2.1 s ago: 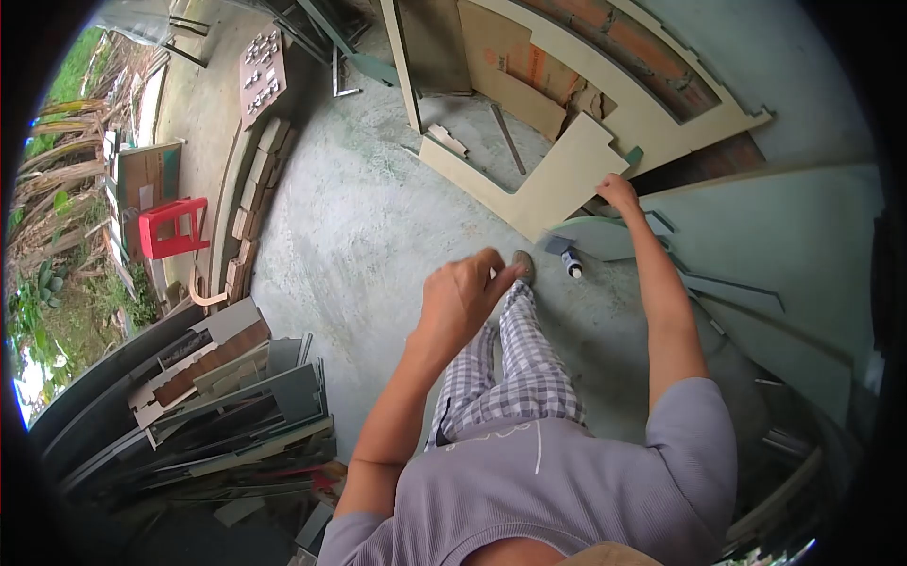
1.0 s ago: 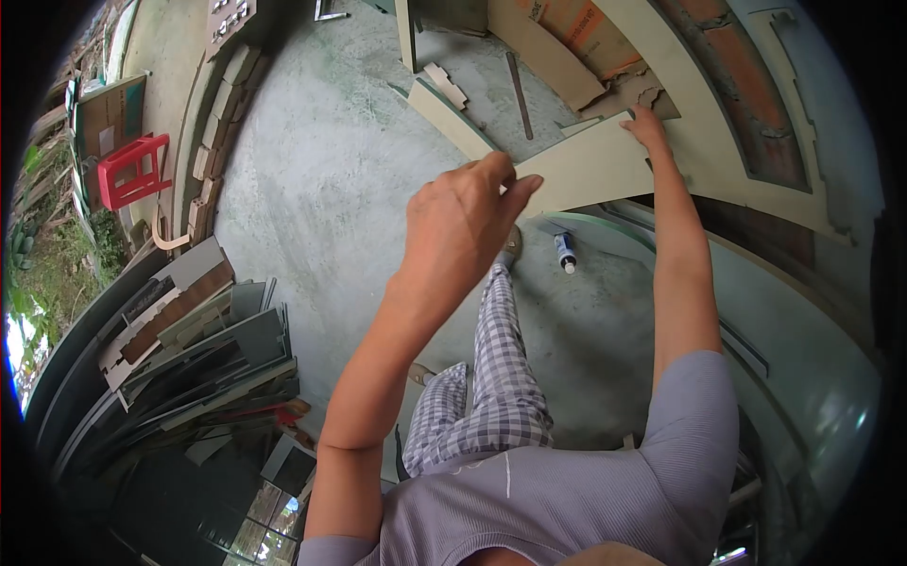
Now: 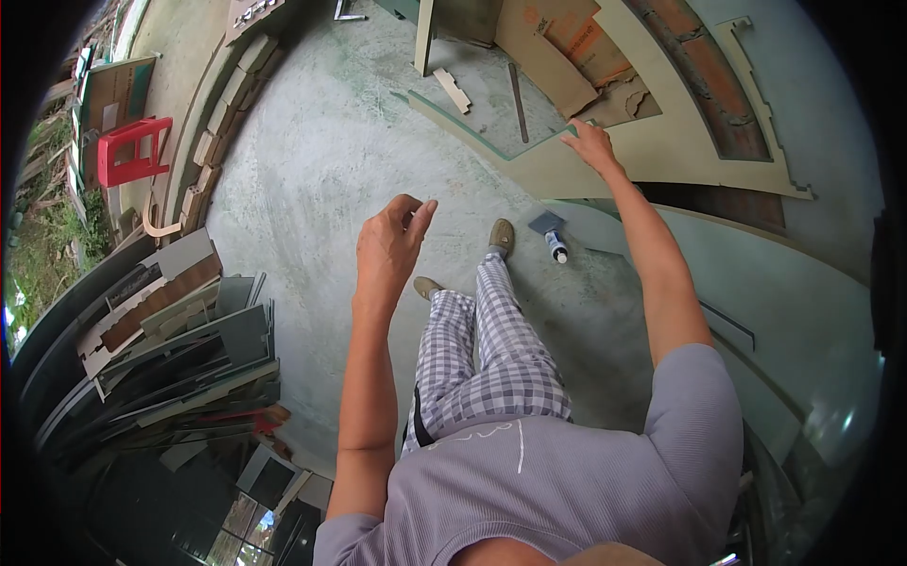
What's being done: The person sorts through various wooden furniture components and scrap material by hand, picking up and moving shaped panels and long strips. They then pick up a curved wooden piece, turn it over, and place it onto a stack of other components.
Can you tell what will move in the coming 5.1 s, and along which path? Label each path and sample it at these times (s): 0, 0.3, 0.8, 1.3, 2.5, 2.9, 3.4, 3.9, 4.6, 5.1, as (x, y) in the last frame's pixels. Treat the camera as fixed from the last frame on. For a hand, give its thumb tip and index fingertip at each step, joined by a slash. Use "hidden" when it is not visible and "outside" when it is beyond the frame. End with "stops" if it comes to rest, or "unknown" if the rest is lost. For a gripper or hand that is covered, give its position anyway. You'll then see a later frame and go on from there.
L-shaped beige panel with green edges: (546, 170) (530, 177) (532, 177) (577, 169) (585, 186) (584, 188) (583, 192) (575, 187) (592, 186) (563, 199)
small dark grey scrap piece: (546, 222) (546, 222) (546, 222) (546, 222) (546, 222) (561, 224) (600, 258) (634, 265) hidden hidden
left hand: (432, 205)/(419, 216) (393, 225)/(386, 240) (460, 192)/(453, 195) (579, 144)/(564, 149) (581, 152)/(563, 155) (577, 151)/(561, 154) (578, 150)/(562, 153) (581, 147)/(567, 151) (577, 160)/(568, 153) (523, 206)/(537, 196)
right hand: (564, 139)/(572, 125) (550, 155)/(559, 141) (543, 164)/(552, 150) (627, 171)/(629, 169) (554, 221)/(555, 217) (580, 237)/(580, 232) (620, 272)/(620, 265) (641, 268)/(643, 263) (625, 227)/(632, 216) (612, 244)/(614, 239)

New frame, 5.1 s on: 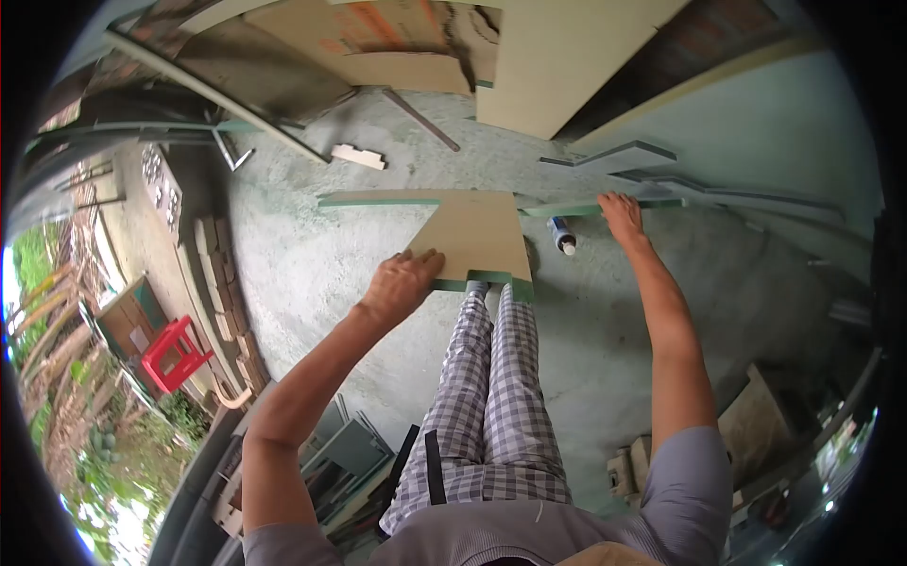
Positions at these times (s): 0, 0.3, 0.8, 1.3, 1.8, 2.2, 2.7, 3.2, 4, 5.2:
L-shaped beige panel with green edges: (475, 233) (412, 298) (316, 483) (347, 542) (371, 516) (362, 487) (362, 457) (341, 465) (314, 482) (299, 496)
rounded grey panel with green edge: (588, 208) (585, 217) (514, 271) (404, 312) (356, 300) (317, 306) (281, 337) (236, 408) (222, 439) (236, 444)
left hand: (428, 283)/(436, 258) (371, 354)/(375, 331) (337, 503)/(327, 493) (367, 551)/(362, 546) (393, 528)/(387, 524) (387, 498)/(386, 496) (382, 459)/(382, 460) (359, 462)/(358, 466) (330, 491)/(329, 493) (308, 501)/(311, 501)
right hand: (607, 210)/(606, 203) (609, 229)/(608, 222) (557, 306)/(546, 292) (388, 361)/(374, 355) (340, 329)/(331, 323) (300, 336)/(292, 332) (273, 370)/(267, 363) (230, 443)/(223, 436) (237, 480)/(229, 480) (241, 475)/(235, 468)

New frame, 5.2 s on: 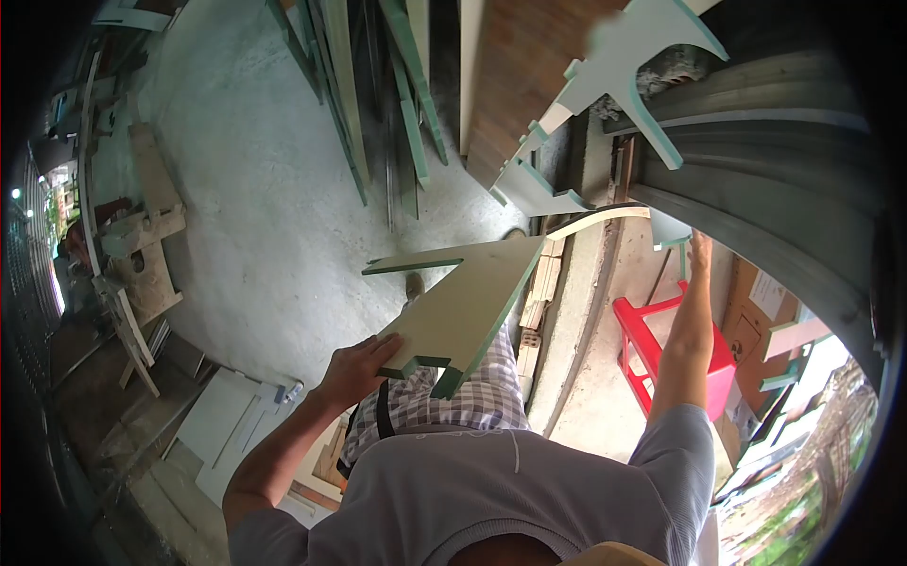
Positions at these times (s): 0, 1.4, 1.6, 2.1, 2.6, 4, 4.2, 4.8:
L-shaped beige panel with green edges: (465, 300) (480, 341) (468, 365) (416, 404) (382, 314) (412, 170) stops
rounded grey panel with green edge: (669, 228) (685, 244) stops
left hand: (394, 369)/(398, 337) (410, 401)/(418, 377) (390, 405)/(399, 388) (351, 425)/(368, 418) (346, 320)/(364, 317) (373, 336)/(370, 329) (401, 333)/(396, 321) (593, 278)/(592, 263)
right hand: (689, 223)/(697, 223) (493, 398)/(492, 370) (464, 427)/(465, 409) (410, 469)/(439, 452) (361, 369)/(385, 351) (475, 323)/(484, 319) (508, 354)/(518, 352) (638, 319)/(625, 314)

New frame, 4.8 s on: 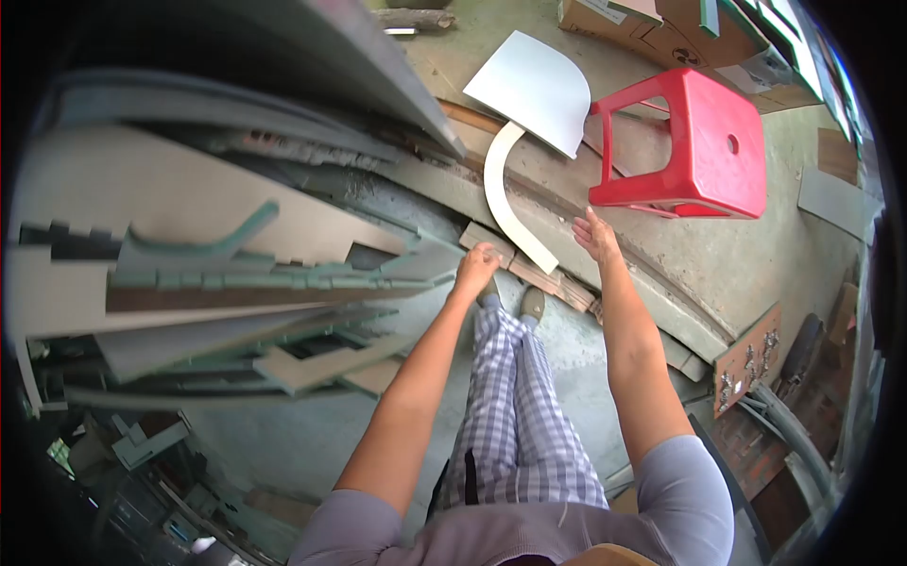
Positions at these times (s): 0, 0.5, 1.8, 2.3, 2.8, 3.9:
rounded grey panel with green edge: (531, 89) (531, 89) (497, 42) (411, 92) (416, 84) (441, 79)
curved light wooden piece: (495, 191) (497, 185) (501, 269) (487, 267) (495, 266) (533, 156)
left hand: (499, 259)/(489, 249) (500, 196)/(477, 187) (510, 280)/(507, 281) (498, 281)/(495, 280) (506, 282)/(502, 281) (527, 133)/(523, 141)
right hand: (588, 206)/(584, 214) (576, 153)/(585, 168) (545, 60)/(553, 63) (452, 105)/(452, 100) (456, 98)/(454, 95) (628, 282)/(631, 231)

